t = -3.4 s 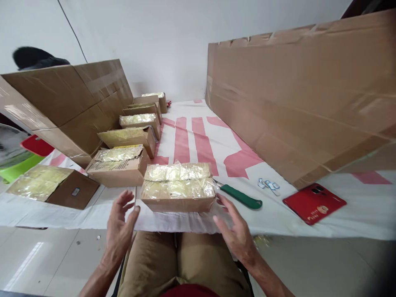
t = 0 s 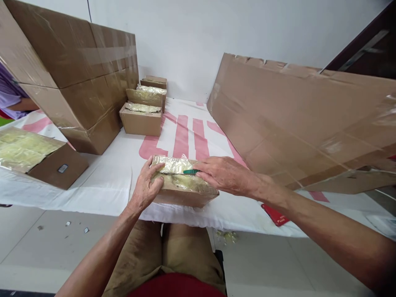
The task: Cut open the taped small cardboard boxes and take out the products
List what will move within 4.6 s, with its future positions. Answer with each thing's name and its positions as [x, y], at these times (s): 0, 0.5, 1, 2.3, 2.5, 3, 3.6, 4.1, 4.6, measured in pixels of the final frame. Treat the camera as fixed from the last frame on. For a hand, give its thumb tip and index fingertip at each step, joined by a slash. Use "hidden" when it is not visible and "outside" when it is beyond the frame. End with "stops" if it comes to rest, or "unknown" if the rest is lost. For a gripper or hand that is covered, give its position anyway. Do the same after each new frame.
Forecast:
small taped cardboard box: [183, 181] [185, 181] [187, 180] [185, 187] [190, 189] [193, 187] [195, 184] [193, 183] [191, 183]
green utility knife: [192, 172] [193, 172] [226, 176] hidden hidden [239, 206] stops
strip of clear tape: hidden hidden hidden [199, 177] [208, 178] [245, 211] [231, 190] [227, 211] [220, 202]
left hand: [159, 178]/[164, 165] [168, 180]/[172, 168] [167, 182]/[170, 169] [178, 161]/[181, 162] [184, 163]/[186, 165] [185, 163]/[186, 159] [207, 199]/[210, 199] stops
right hand: [196, 171]/[195, 175] [199, 175]/[199, 176] [234, 175]/[227, 182] [203, 177]/[200, 183] [214, 177]/[209, 180] [248, 195]/[246, 201] [233, 178]/[235, 183] [220, 194]/[213, 190] [221, 187]/[221, 193]

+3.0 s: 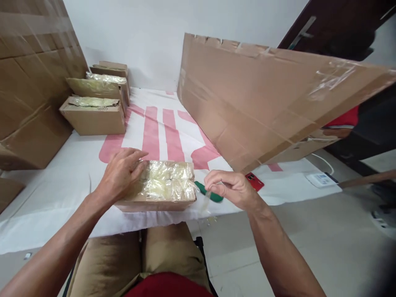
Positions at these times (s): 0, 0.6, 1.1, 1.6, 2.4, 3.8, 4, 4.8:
small taped cardboard box: [158, 186] [157, 183] [153, 183] [150, 184] [154, 187] stops
strip of clear tape: [205, 202] [195, 181] [191, 204] [185, 196] [250, 220] hidden hidden hidden
left hand: [144, 162]/[148, 156] [171, 197]/[174, 196] [171, 198]/[175, 194] [173, 197]/[174, 194] [168, 218]/[179, 215] unknown
right hand: [206, 185]/[206, 191] [194, 169]/[198, 173] [184, 188]/[177, 185] [185, 180]/[186, 187] [244, 201]/[242, 203] [239, 221]/[240, 222] [235, 221]/[237, 221] [228, 234]/[230, 233]

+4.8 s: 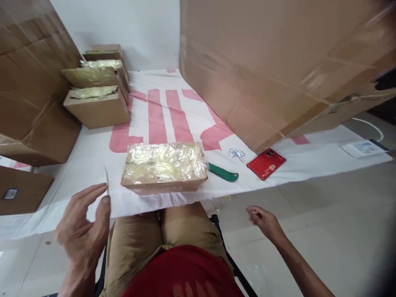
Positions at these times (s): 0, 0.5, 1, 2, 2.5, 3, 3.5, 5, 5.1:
small taped cardboard box: [165, 167] [165, 169] [163, 169] [163, 171] [163, 171] [163, 171] [163, 171] [171, 173] [170, 171]
left hand: [103, 201]/[105, 187] [135, 178]/[132, 167] [134, 182]/[123, 166] [149, 206]/[156, 200] [163, 225]/[174, 230] [199, 238]/[199, 228] [173, 253]/[185, 257] [131, 191]/[137, 190] [130, 192]/[137, 190]
right hand: [246, 213]/[247, 213] [205, 167]/[204, 165] [209, 170]/[208, 171] [204, 188]/[194, 174] [211, 235]/[203, 216] [230, 230]/[224, 213] [232, 234]/[223, 231] [174, 132]/[176, 137] [176, 129]/[176, 134]

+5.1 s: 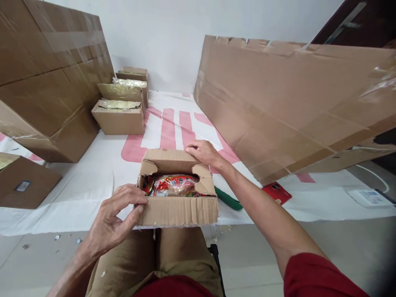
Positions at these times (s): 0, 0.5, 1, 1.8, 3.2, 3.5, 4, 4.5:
small taped cardboard box: [177, 188] [174, 182] [179, 190] [186, 189] stops
red and clear rice cracker bag: [172, 186] [168, 184] [179, 182] [109, 189] hidden [81, 78] [117, 130] [109, 127]
left hand: [140, 204]/[148, 204] [142, 201]/[146, 201] [141, 203]/[145, 205] [160, 216]/[79, 178] unknown
right hand: [188, 149]/[187, 153] [184, 180]/[184, 185] [197, 164]/[200, 164] unknown

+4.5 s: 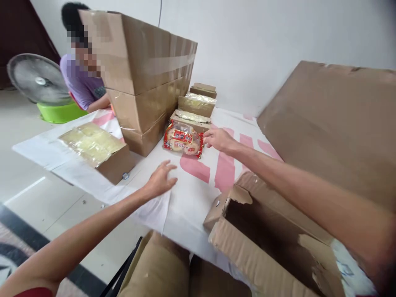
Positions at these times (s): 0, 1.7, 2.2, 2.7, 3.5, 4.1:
small taped cardboard box: [275, 246] [275, 246] [275, 246] [254, 235] [181, 157] [178, 148]
red and clear rice cracker bag: [184, 139] [241, 171] stops
right hand: [203, 143]/[200, 142] [325, 262]/[329, 259] [349, 291]/[334, 258] outside/[297, 233] [196, 181]/[209, 146] [187, 171]/[202, 148]

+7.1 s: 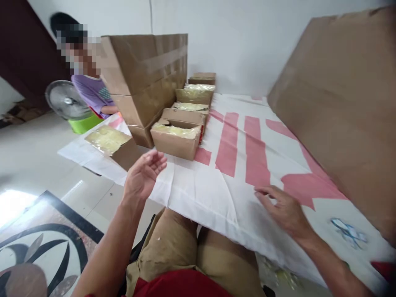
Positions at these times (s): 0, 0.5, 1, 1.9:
small taped cardboard box: [114, 146] [114, 146] [123, 152] [206, 178]
right hand: [257, 193]/[254, 192] [153, 170]/[153, 157] [140, 149]/[145, 143] [231, 194]/[227, 192]

